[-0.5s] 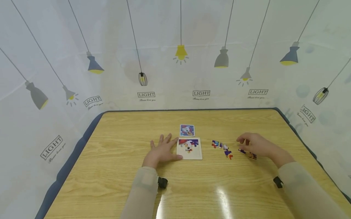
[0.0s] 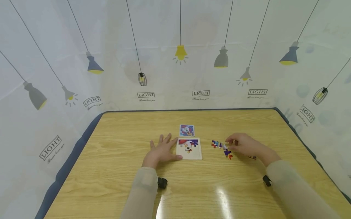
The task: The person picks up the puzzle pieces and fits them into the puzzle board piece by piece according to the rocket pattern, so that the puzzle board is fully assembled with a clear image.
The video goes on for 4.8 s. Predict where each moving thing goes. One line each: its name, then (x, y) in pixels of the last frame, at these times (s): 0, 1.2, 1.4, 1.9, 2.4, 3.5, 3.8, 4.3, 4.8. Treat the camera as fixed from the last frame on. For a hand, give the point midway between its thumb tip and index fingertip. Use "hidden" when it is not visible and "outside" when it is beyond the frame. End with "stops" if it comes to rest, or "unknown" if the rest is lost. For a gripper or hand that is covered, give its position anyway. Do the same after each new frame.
white and lilac puzzle piece: (223, 147) (223, 145) (222, 144) (221, 142) (220, 142) (220, 144) (219, 144) (216, 147) (215, 147)
right hand: (225, 143) (218, 142) (218, 142) (218, 140) (218, 141) (219, 143) (218, 144) (216, 146) (215, 148)

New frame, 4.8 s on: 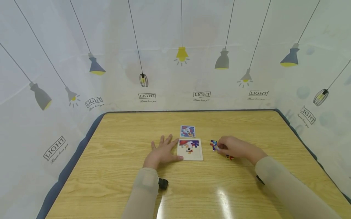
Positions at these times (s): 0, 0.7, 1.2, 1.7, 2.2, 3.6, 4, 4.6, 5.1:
white and lilac puzzle piece: (216, 148) (197, 144) (183, 148) stops
right hand: (216, 149) (197, 144) (185, 148) (185, 149) (184, 148) (232, 136) (241, 146) (236, 148) (234, 147)

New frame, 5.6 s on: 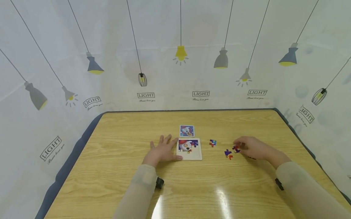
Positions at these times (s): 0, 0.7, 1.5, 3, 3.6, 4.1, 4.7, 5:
dark red and purple puzzle piece: (236, 149) (236, 149) (235, 149) (199, 143) (196, 145) stops
right hand: (233, 145) (230, 147) (232, 147) (198, 142) (195, 145) stops

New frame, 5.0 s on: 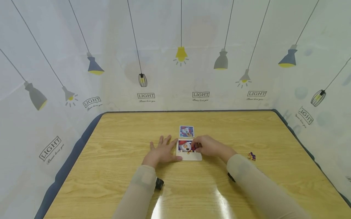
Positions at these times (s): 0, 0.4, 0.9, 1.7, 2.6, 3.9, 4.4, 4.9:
light blue and red puzzle piece: (212, 143) (212, 143) (212, 143) (212, 143) (212, 143) (212, 143) (212, 149) (211, 159)
right hand: (194, 147) (195, 135) (213, 138) (242, 141) (225, 139) (214, 143) (210, 146) (211, 156)

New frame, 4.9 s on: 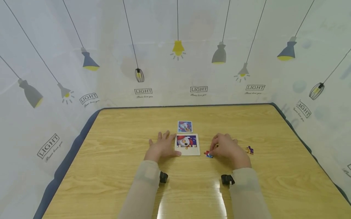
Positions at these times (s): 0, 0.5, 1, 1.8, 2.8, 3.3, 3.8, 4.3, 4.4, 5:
light blue and red puzzle piece: (209, 154) (207, 155) (207, 154) (207, 154) (181, 148) stops
right hand: (208, 151) (206, 150) (204, 153) (205, 152) (179, 148) stops

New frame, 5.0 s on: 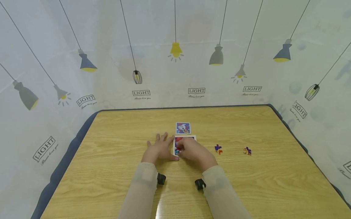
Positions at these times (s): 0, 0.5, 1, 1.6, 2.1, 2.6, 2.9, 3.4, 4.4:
right hand: (177, 151) (178, 151) (178, 148) (186, 141) (208, 136) (216, 144) (216, 147) (214, 146) (215, 149)

